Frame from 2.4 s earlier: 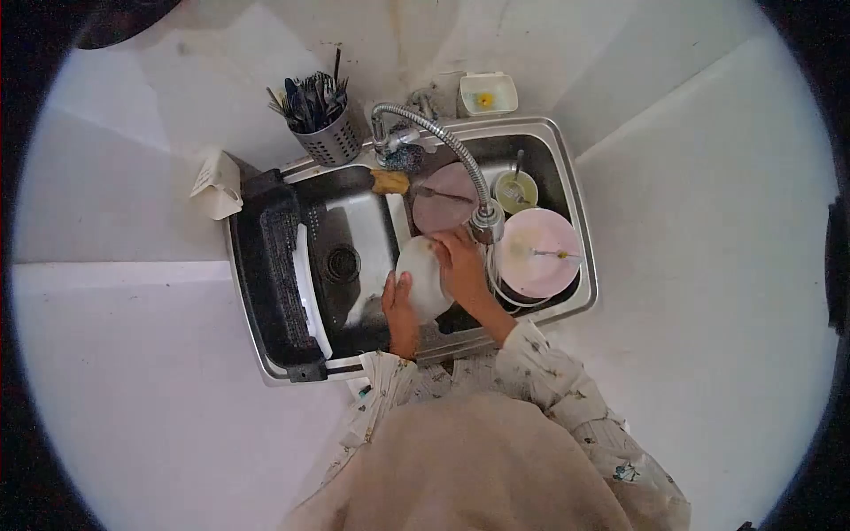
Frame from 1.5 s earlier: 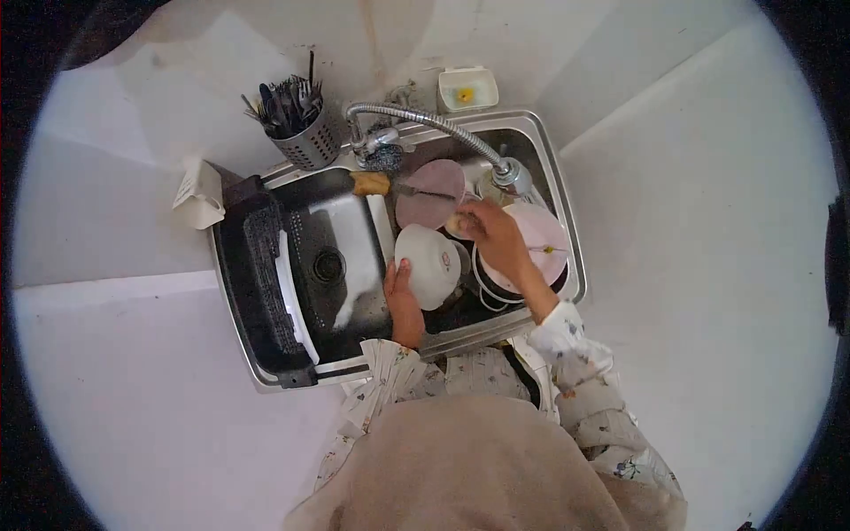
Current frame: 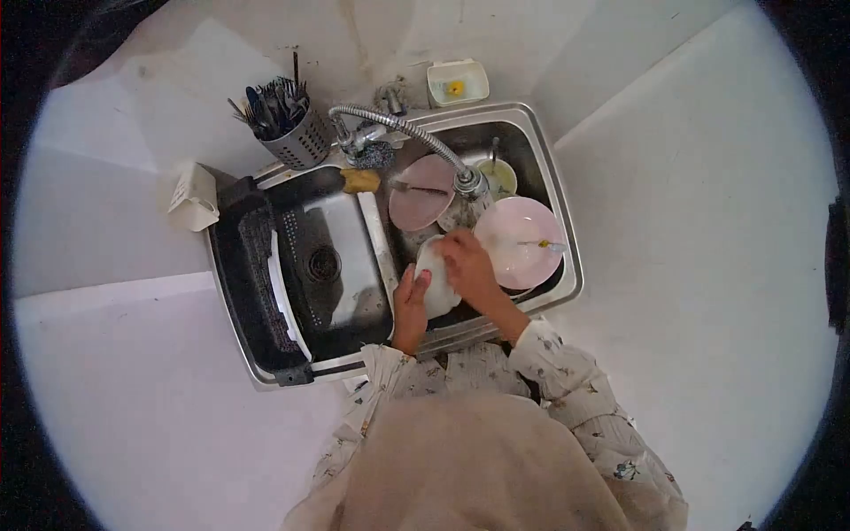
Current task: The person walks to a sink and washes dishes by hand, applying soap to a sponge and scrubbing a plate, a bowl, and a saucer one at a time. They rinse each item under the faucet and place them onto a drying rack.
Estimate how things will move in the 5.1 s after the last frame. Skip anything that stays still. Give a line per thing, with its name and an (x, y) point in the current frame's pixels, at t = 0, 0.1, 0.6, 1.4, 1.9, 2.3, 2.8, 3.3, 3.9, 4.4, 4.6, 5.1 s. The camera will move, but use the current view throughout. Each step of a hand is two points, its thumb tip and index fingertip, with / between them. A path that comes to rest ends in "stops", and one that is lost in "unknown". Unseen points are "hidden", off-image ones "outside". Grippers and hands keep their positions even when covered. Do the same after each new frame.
white bowl: (436, 276) (438, 278) (432, 265) (419, 257) (466, 232) (482, 231) (508, 204) (479, 213) (473, 218) (476, 222) (473, 222) (437, 256)
yellow and green sponge: (440, 248) (454, 238) (471, 203) (502, 143) (446, 87) stops
left hand: (427, 270)/(423, 261) (414, 270)/(416, 263) (412, 265)/(424, 255) (386, 253)/(395, 245) (434, 236)/(444, 222) (457, 211)/(465, 203) (470, 192)/(481, 188) (461, 219)/(456, 207) (441, 213)/(441, 205) (441, 216)/(443, 208) (434, 218)/(444, 214) (393, 292)/(387, 285)
right hand: (447, 250)/(437, 239) (461, 242)/(456, 233) (434, 256)/(427, 243) (506, 145)/(507, 133) (497, 195)/(495, 189) (474, 198)/(479, 177) (533, 183)/(525, 181) (494, 233)/(489, 222) (479, 235)/(473, 231) (482, 221)/(472, 204) (502, 209)/(511, 182) (464, 262)/(459, 230)

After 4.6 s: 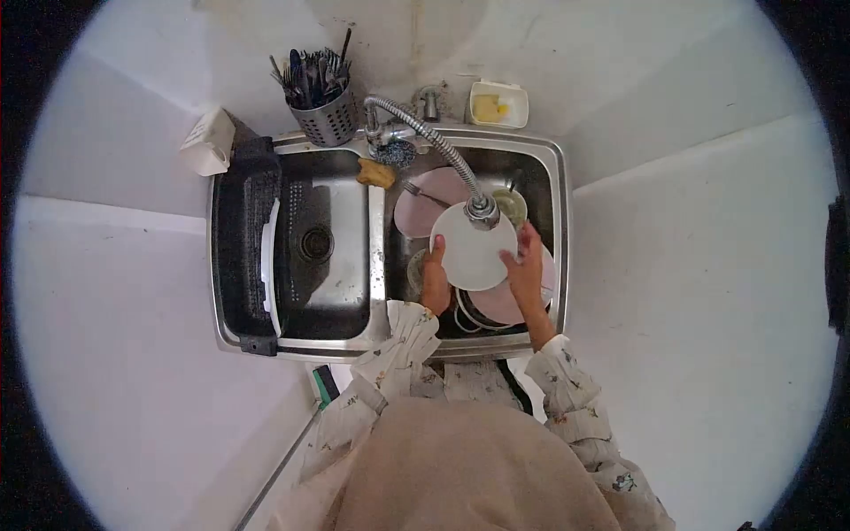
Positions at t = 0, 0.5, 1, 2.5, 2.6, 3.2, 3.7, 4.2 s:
white bowl: (474, 247) (426, 271) (345, 269) (377, 226) (366, 215) (345, 272) (339, 226) (333, 212)
left hand: (437, 232)/(448, 231) (376, 293)/(373, 284) (363, 280)/(358, 274) (362, 258)/(351, 245) (357, 256)/(351, 246) (334, 285)/(336, 274) (332, 235)/(342, 232) (324, 237)/(330, 236)
right hand: (505, 243)/(522, 218) (454, 284)/(458, 251) (387, 286)/(368, 245) (383, 242)/(416, 212) (369, 228)/(404, 195) (372, 286)/(385, 256) (470, 258)/(470, 255) (432, 203)/(435, 194)

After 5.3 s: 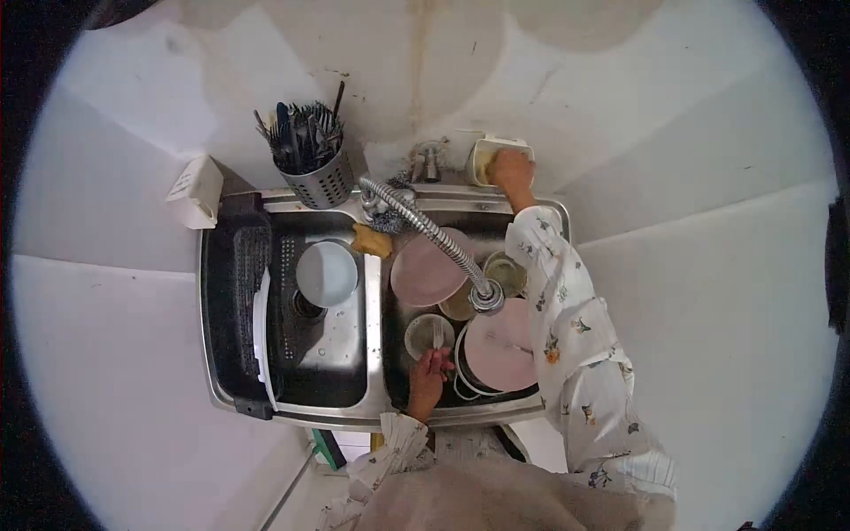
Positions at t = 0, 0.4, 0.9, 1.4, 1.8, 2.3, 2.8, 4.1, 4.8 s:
yellow and green sponge: (491, 169) (488, 163) (493, 166) (521, 171) (454, 343) (453, 344) (440, 346) (503, 168) (497, 169)
metal fork: (436, 346) (443, 345) (445, 345) (441, 342) (438, 345) (434, 350) (427, 340) (434, 325) (473, 317)
left hand: (436, 346)/(444, 349) (444, 339)/(450, 342) (446, 343)/(452, 346) (441, 343)/(445, 343) (445, 348)/(447, 346) (430, 358)/(435, 358) (423, 347)/(427, 352) (430, 325)/(441, 326) (470, 322)/(471, 323)
right hand: (489, 163)/(503, 155) (496, 153)/(503, 147) (498, 160)/(497, 145) (522, 165)/(525, 153) (458, 347)/(461, 332) (453, 335)/(453, 324) (441, 328)/(434, 325) (512, 171)/(518, 163) (484, 299)/(484, 283)

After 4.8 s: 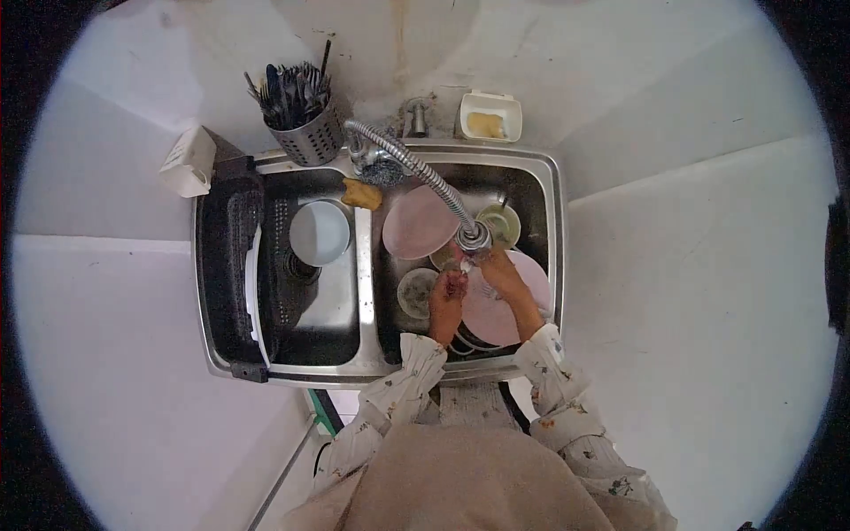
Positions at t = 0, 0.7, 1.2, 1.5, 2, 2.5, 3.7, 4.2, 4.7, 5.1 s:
metal fork: (464, 267) (485, 258) (509, 137) (258, 73) hidden hidden hidden hidden hidden hidden
metal fork with food residue: (522, 304) (522, 304) (522, 304) (522, 304) (522, 304) (510, 297) (451, 289) (413, 276) (426, 287) (435, 285)
left hand: (461, 273)/(462, 274) (478, 257)/(482, 253) (446, 288)/(434, 303) (434, 298)/(434, 303) (438, 301)/(437, 301) (471, 304)/(472, 307) (427, 289)/(427, 275) (419, 279)/(429, 286) (426, 291)/(435, 298) (435, 293)/(443, 299)
right hand: (473, 247)/(473, 232) (491, 252)/(491, 242) (656, 149)/(661, 119) (259, 47)/(265, 42) (471, 95)/(471, 87) (512, 291)/(513, 284) (457, 292)/(461, 299) (513, 214)/(511, 212) (484, 129)/(487, 110) (488, 119)/(482, 107)

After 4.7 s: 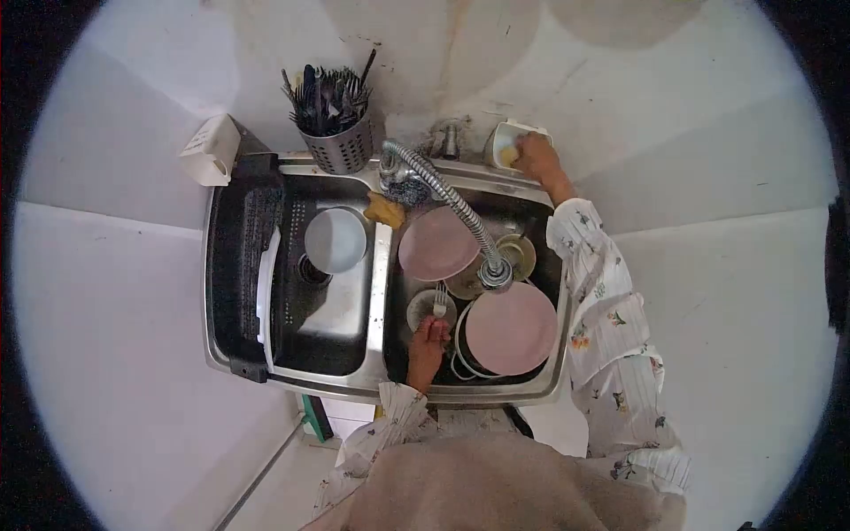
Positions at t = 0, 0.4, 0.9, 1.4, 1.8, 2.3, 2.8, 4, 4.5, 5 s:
yellow and green sponge: (509, 155) (515, 151) (534, 232) (447, 314) (470, 307) (453, 354) (522, 147) (515, 151) stops
metal fork with food residue: (438, 312) (448, 311) (441, 312) (440, 323) (437, 314) (431, 322) (462, 301) (487, 298) (505, 300) (176, 202)
left hand: (438, 316)/(445, 323) (446, 319)/(453, 325) (439, 318)/(446, 320) (435, 334)/(436, 327) (427, 327)/(435, 324) (417, 288)/(427, 287) (461, 304)/(468, 303) (485, 292)/(488, 296) (477, 301)/(478, 304) (441, 316)/(439, 325)
right hand: (514, 160)/(520, 141) (520, 150)/(516, 138) (552, 221)/(534, 213) (454, 325)/(452, 301) (469, 313)/(469, 291) (452, 353)/(456, 343) (528, 147)/(534, 131) (494, 279)/(499, 266) (544, 288)/(539, 284) (421, 82)/(416, 60)

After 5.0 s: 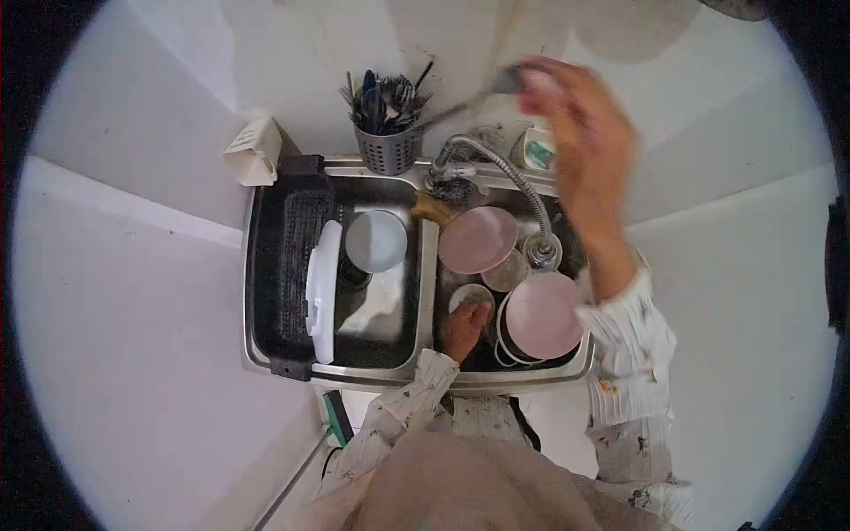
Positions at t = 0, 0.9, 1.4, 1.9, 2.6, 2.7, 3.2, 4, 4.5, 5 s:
yellow and green sponge: (539, 154) (539, 154) (539, 154) (539, 154) (540, 147) (544, 147) (562, 152) (500, 293) (471, 282) (477, 331)
pink plate: (478, 239) (478, 239) (480, 247) (507, 291) (478, 304) (483, 303) (487, 306) (478, 310) (491, 311) (483, 305)
left hand: (487, 302)/(484, 312) (474, 293)/(477, 296) (474, 292)/(477, 291) (485, 299)/(480, 282) (467, 316)/(441, 289) (464, 316)/(445, 288) (468, 314)/(450, 290) (446, 294)/(447, 284) (459, 298)/(458, 289) (453, 280)/(457, 275)
right hand: (541, 85)/(530, 71) (549, 270)/(545, 266) (492, 267)/(498, 256) (568, 268)/(569, 261) (546, 155)/(545, 134) (549, 151)/(544, 131) (560, 149)/(558, 145) (489, 312)/(489, 290) (458, 309)/(469, 278) (464, 350)/(467, 322)

